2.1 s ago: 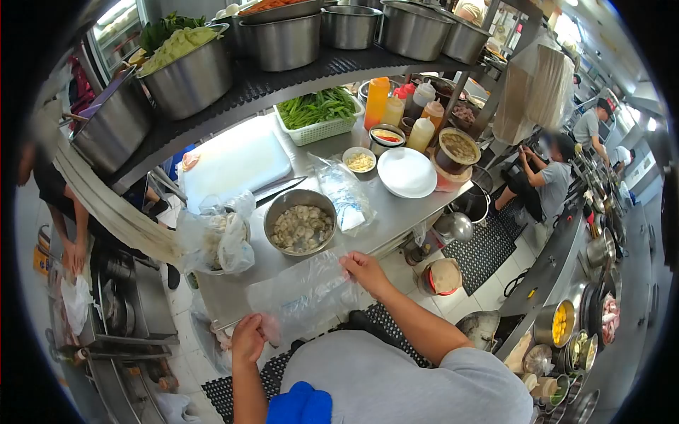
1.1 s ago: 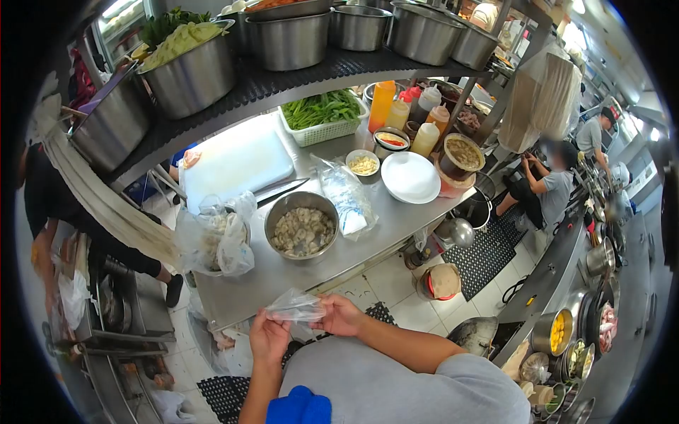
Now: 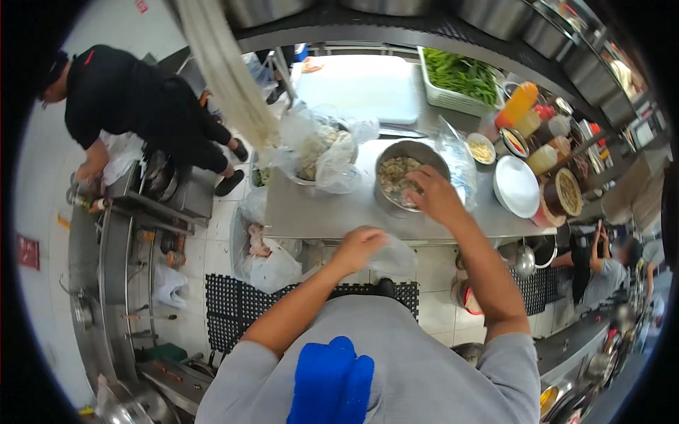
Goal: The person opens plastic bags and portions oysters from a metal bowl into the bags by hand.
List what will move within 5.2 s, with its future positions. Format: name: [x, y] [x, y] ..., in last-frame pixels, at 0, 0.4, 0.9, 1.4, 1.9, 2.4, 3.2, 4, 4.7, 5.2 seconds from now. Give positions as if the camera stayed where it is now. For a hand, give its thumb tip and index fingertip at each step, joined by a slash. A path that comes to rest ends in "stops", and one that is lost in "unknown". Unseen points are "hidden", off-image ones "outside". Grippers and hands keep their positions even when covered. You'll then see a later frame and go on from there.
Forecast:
clear plastic bag for oysters: [390, 258] [435, 242] [430, 243] [424, 242] [384, 237] [359, 226] [369, 218] [373, 219] [362, 220] [378, 217]
left hand: [382, 240]/[381, 238] [435, 228]/[432, 226] [427, 227]/[424, 230] [420, 226]/[420, 228] [370, 222]/[370, 223] [349, 207]/[354, 211] [360, 203]/[365, 208] [364, 198]/[372, 200] [358, 188]/[366, 197] [372, 196]/[378, 201]
right hand: [408, 192]/[412, 178] [406, 200]/[418, 177] [397, 210]/[394, 207] [393, 206]/[397, 208] [397, 167]/[394, 169] [356, 208]/[357, 212] [384, 183]/[387, 174] [395, 176]/[394, 176] [367, 206]/[362, 201] [398, 193]/[409, 192]

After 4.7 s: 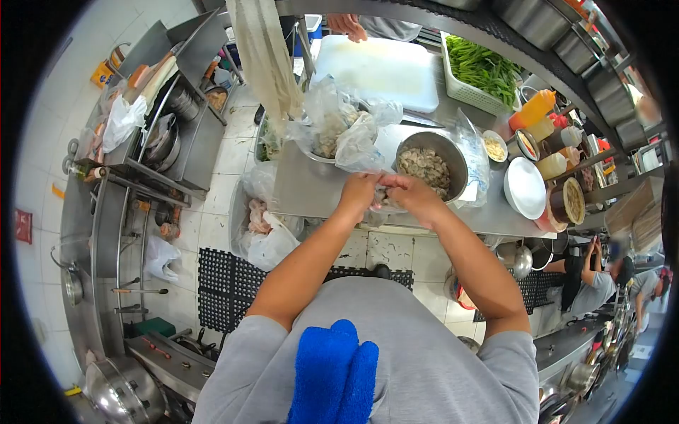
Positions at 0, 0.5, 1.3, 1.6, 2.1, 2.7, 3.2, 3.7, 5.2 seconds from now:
clear plastic bag for oysters: [380, 204] [396, 202] [396, 200] [393, 199] [385, 200] [383, 203] [380, 171] [360, 162] [358, 113]
left hand: [380, 170]/[385, 180] [394, 180]/[397, 186] [393, 175]/[397, 179] [391, 175]/[394, 179] [384, 168]/[388, 178] [384, 177]/[388, 185] [392, 154]/[386, 144] [344, 119]/[348, 114] [307, 124]/[350, 119]
right hand: [388, 190]/[382, 184] [414, 180]/[423, 180] [418, 171]/[418, 165] [427, 172]/[428, 165] [391, 181]/[386, 177] [399, 218]/[403, 220] [414, 165]/[403, 165] [393, 180]/[380, 165] [375, 79]/[357, 78]

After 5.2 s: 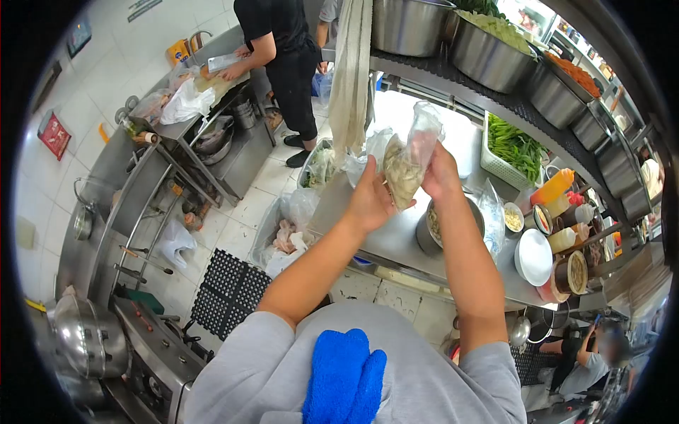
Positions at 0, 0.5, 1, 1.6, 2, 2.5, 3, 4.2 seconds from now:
clear plastic bag for oysters: [407, 161] [412, 172] [426, 157] [410, 128] [385, 151] [392, 150] stops
left hand: [371, 158]/[401, 164] [390, 180]/[387, 169] [377, 201]/[384, 199] [362, 220]/[365, 220] [375, 239]/[376, 233] [378, 251]/[379, 249] [402, 265]/[402, 265] [465, 285]/[469, 277]
right hand: [427, 138]/[413, 133] [428, 176]/[419, 163] [437, 148]/[431, 145] [423, 113]/[423, 110] [392, 155]/[402, 146] [464, 169]/[464, 163] [482, 266]/[485, 261] [482, 259]/[485, 257]

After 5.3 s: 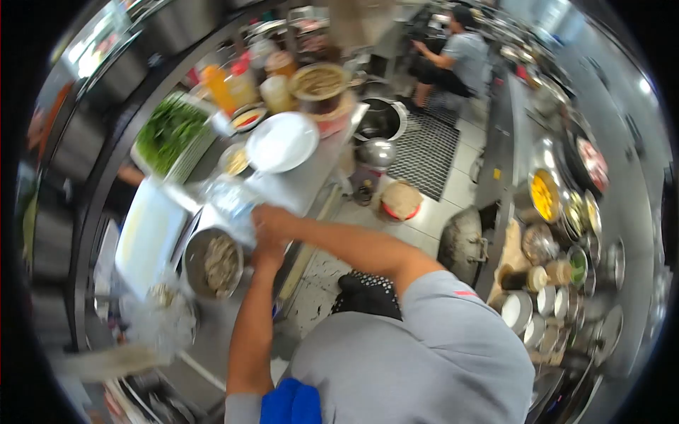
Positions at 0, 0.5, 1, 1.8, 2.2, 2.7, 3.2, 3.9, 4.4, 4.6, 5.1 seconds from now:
clear plastic bag for oysters: hidden [272, 198] [244, 253] [288, 289] [303, 277] [310, 278] [282, 302] [253, 329] [237, 328] [245, 332] [243, 341]
left hand: [282, 239]/[275, 232] [275, 258]/[268, 253] [217, 253]/[223, 250] [270, 299]/[256, 294] [298, 292]/[302, 288] [288, 281]/[294, 279] [278, 317]/[273, 312] [247, 340]/[247, 337] [225, 339]/[223, 332] [235, 338]/[225, 333] [224, 341]/[225, 337]
right hand: [260, 232]/[260, 226] [263, 152]/[263, 154] [219, 168]/[220, 186] [298, 272]/[302, 269] [301, 295]/[305, 290] [326, 259]/[321, 264] [292, 272]/[290, 277] [243, 311]/[243, 314] [238, 317]/[239, 308] [247, 317]/[246, 306] [260, 344]/[247, 335]

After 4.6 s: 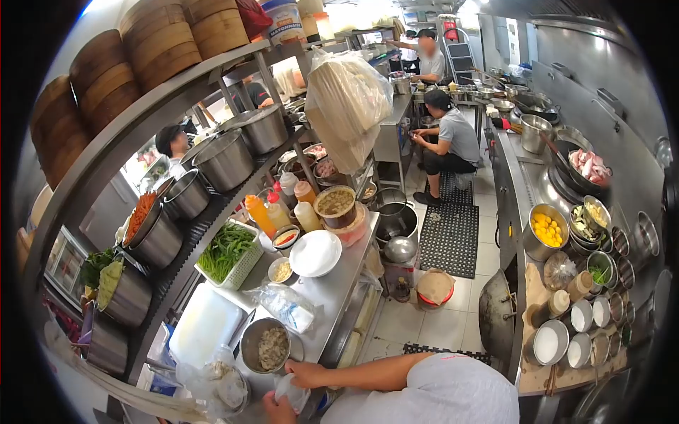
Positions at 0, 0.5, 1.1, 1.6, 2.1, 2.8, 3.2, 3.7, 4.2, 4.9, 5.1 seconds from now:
clear plastic bag for oysters: [291, 393] [289, 403] [307, 377] [312, 363] [304, 374] [301, 393] [270, 390] [269, 400] [277, 386] stops
left hand: [282, 396]/[273, 393] [272, 402]/[273, 400] [294, 371]/[293, 367] [299, 357]/[297, 351] [291, 363]/[294, 358] [286, 389]/[287, 383] [254, 393]/[262, 390] [253, 399]/[261, 395] [263, 390]/[268, 386] [263, 377]/[271, 375] [258, 380]/[266, 378]
right hand: [293, 381]/[293, 374] [304, 405]/[293, 399] [270, 345]/[267, 338] [285, 363]/[288, 353] [284, 367]/[286, 367] [246, 350]/[253, 355] [229, 353]/[234, 362] [263, 396]/[259, 396] [247, 353]/[247, 350] [260, 361]/[268, 363] [253, 354]/[259, 360]

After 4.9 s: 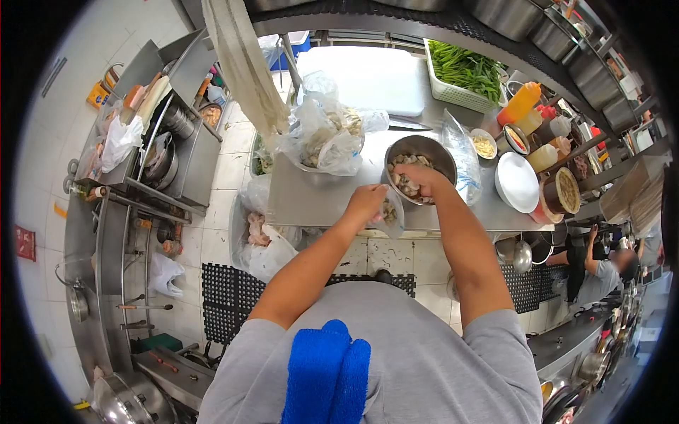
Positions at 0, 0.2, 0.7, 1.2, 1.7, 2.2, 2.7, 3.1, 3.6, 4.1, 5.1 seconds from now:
clear plastic bag for oysters: [387, 211] [381, 207] [373, 204] [358, 197] [362, 179] [371, 192] [378, 196] [373, 188] [366, 190] [355, 181] [337, 181]
left hand: [387, 187]/[390, 193] [378, 183]/[382, 190] [361, 179]/[367, 186] [349, 179]/[353, 180] [351, 169]/[349, 167] [361, 174]/[361, 174] [378, 171]/[378, 172] [377, 167]/[374, 165] [362, 162]/[363, 164] [342, 161]/[350, 165] [320, 140]/[323, 139]
right hand: [395, 170]/[392, 176] [401, 160]/[396, 168] [373, 162]/[370, 169] [373, 198]/[380, 194] [378, 174]/[381, 183] [403, 188]/[407, 182] [387, 195]/[381, 193] [396, 177]/[389, 173] [371, 177]/[368, 178] [373, 177]/[374, 166] [362, 178]/[331, 178]

